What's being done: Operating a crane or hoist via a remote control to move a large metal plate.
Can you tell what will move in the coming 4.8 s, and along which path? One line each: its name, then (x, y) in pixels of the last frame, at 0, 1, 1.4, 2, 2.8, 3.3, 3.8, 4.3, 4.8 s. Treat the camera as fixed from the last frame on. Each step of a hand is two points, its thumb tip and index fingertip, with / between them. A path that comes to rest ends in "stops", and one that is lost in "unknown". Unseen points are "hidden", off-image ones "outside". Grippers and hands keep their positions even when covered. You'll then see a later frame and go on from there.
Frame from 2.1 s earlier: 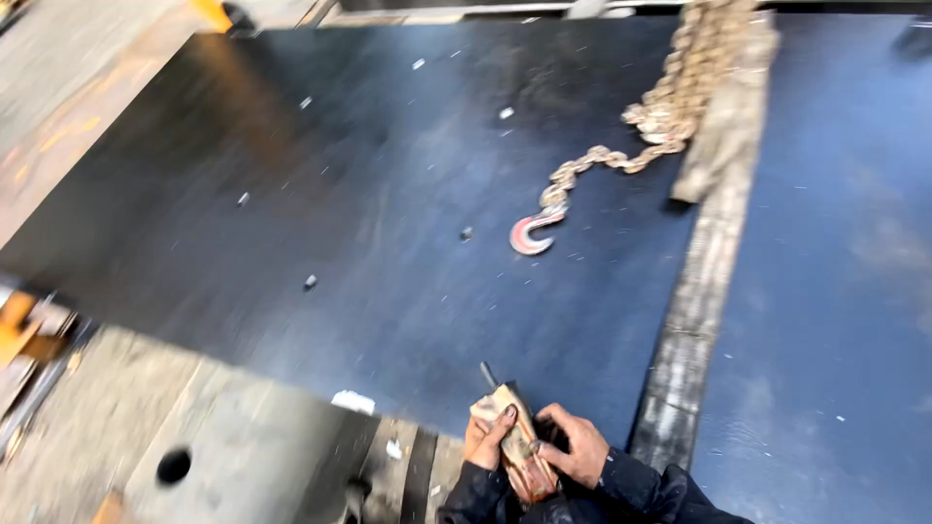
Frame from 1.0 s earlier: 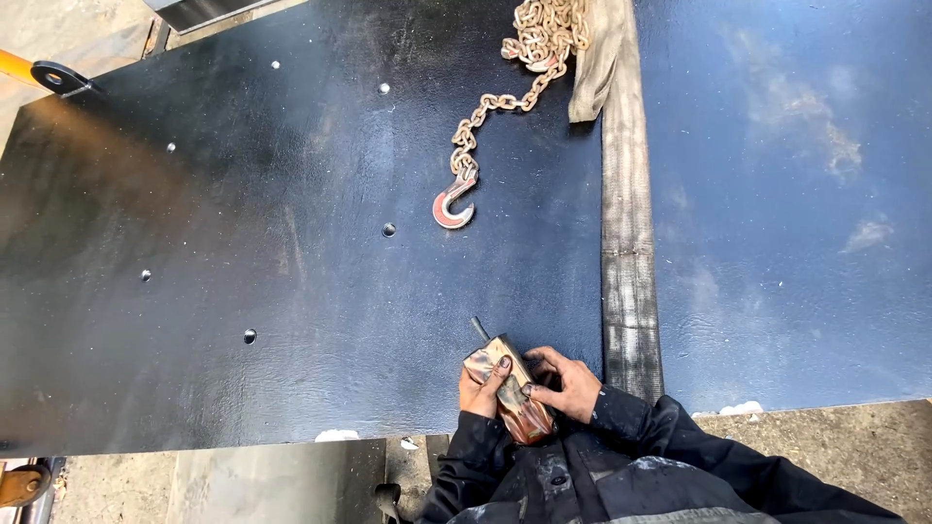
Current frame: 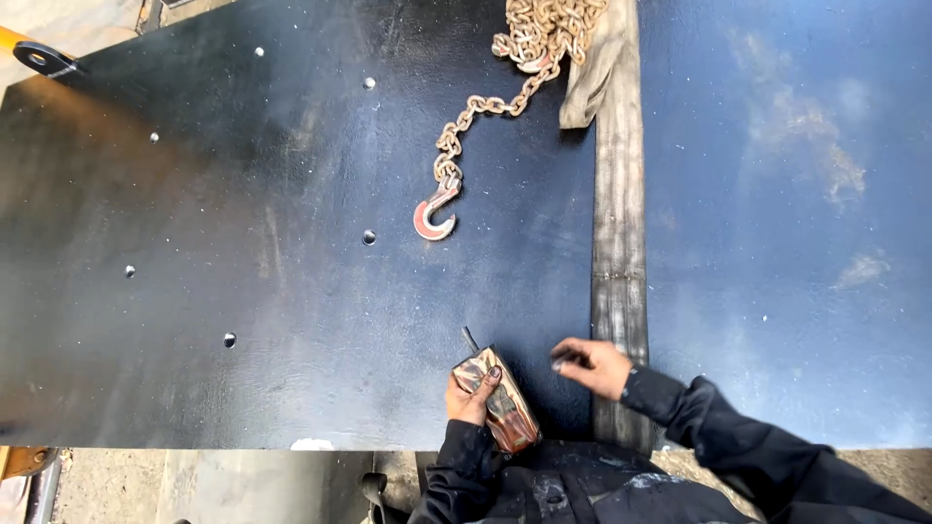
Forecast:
plastic-wrapped crane remote control: (498, 400) (462, 361) (457, 357) (442, 356) hidden hidden (481, 307) (461, 302) (482, 331)
rusty chain sling with ring and hook: (545, 32) hidden hidden (539, 20) (547, 24) (571, 58) (571, 87) (442, 209) (442, 209)
left hand: (492, 377)/(475, 368) (469, 339)/(443, 331) (463, 338)/(434, 334) (442, 347)/(419, 337) outside/(528, 23) (560, 67)/(558, 96) (547, 66)/(544, 66) (444, 298)/(405, 285) (505, 365)/(465, 343)

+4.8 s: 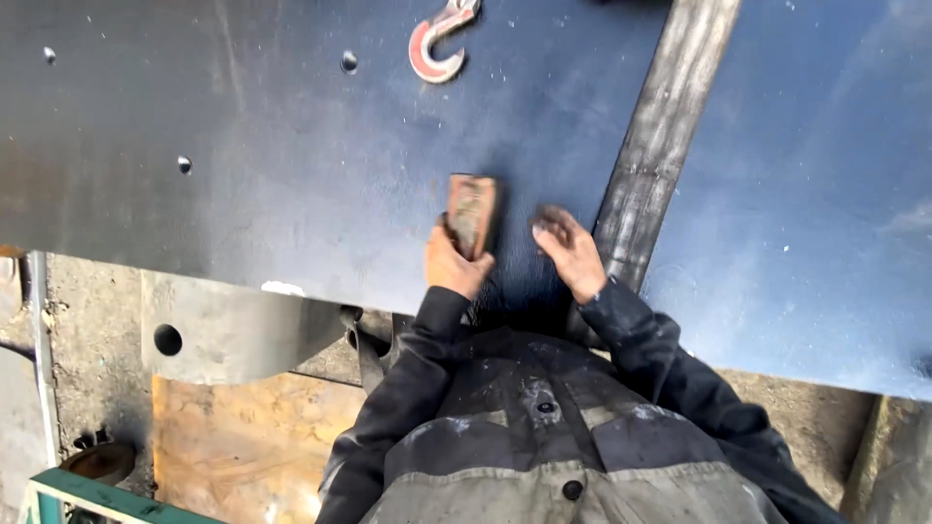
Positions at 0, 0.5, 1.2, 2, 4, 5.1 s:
plastic-wrapped crane remote control: (469, 218) (529, 303) (498, 332) (516, 319) (546, 272) (525, 290)
left hand: (487, 256)/(448, 223) (512, 316)/(507, 277) (511, 347)/(512, 316) (530, 300)/(521, 306) (538, 277)/(541, 277) (530, 283)/(530, 277)
right hand: (536, 226)/(543, 211) (546, 264)/(564, 245) (512, 293)/(532, 266) (530, 275)/(547, 249) (566, 266)/(559, 253) (533, 275)/(544, 259)

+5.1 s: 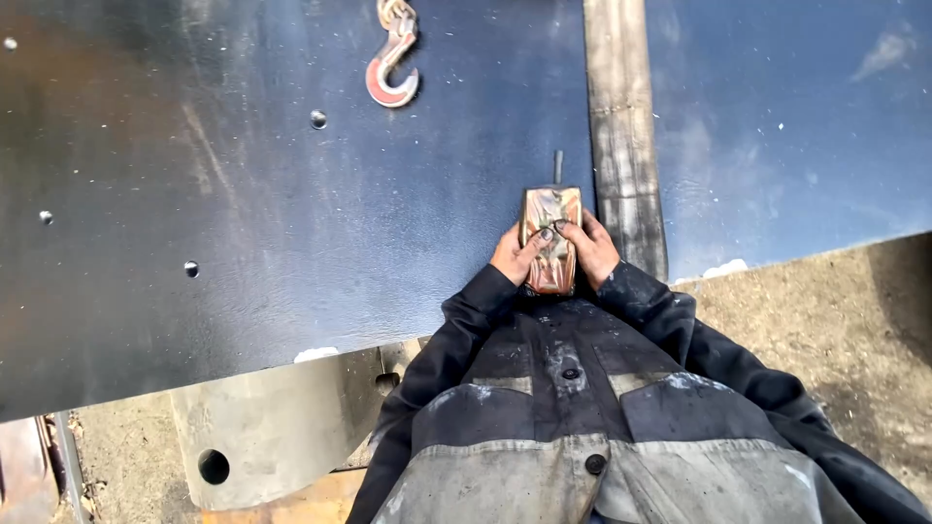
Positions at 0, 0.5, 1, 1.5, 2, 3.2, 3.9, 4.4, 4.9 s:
right hand: (554, 224)/(558, 212) (557, 234)/(559, 224) (556, 233)/(556, 225) stops

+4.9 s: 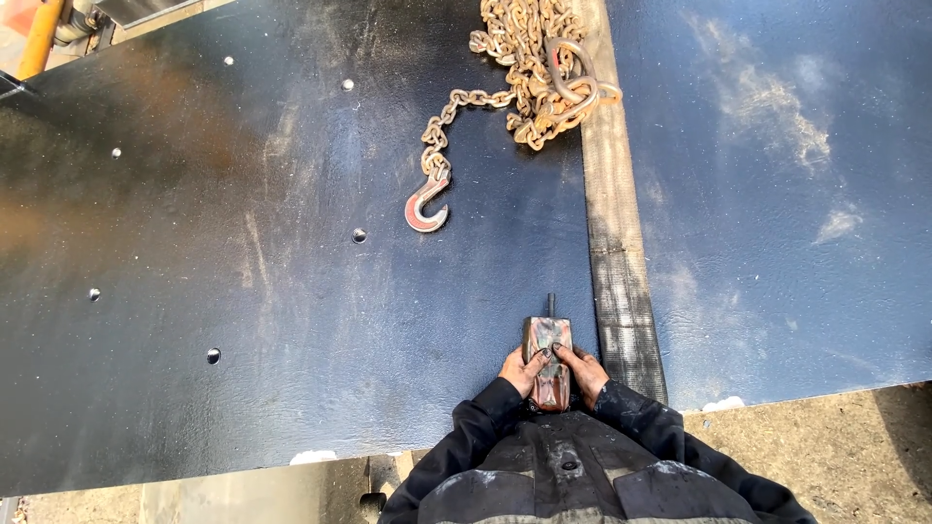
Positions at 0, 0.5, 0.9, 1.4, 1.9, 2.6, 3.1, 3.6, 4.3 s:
left hand: (555, 354)/(549, 354) (555, 352)/(550, 357) (557, 351)/(551, 356) (557, 350)/(549, 356) (573, 384)/(559, 350) (571, 371)/(557, 353) (569, 373)/(557, 353) stops
right hand: (555, 344)/(560, 346) (555, 343)/(559, 346) (555, 343)/(560, 347) (555, 342)/(561, 348) (559, 332)/(564, 345) (558, 336)/(561, 344) (558, 338)/(562, 345) (549, 347)/(559, 345) (560, 319)/(573, 317)

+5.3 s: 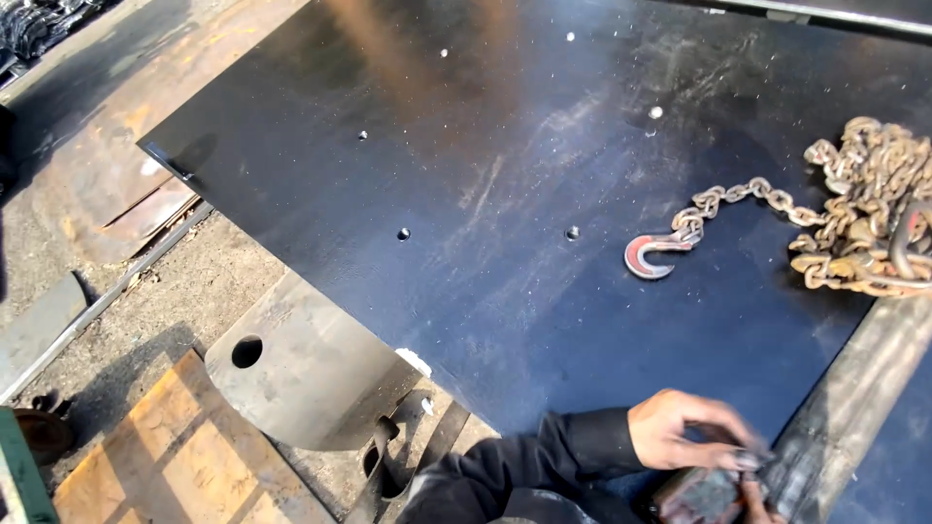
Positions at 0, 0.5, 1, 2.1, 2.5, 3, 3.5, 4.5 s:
plastic-wrapped crane remote control: hidden hidden (727, 502) (711, 509) (709, 508) (707, 509) stops
left hand: (727, 470)/(740, 456) outside outside (540, 495)/(568, 480) (545, 484)/(570, 474) (543, 479)/(569, 472) (536, 479)/(562, 473) (535, 481)/(563, 473)

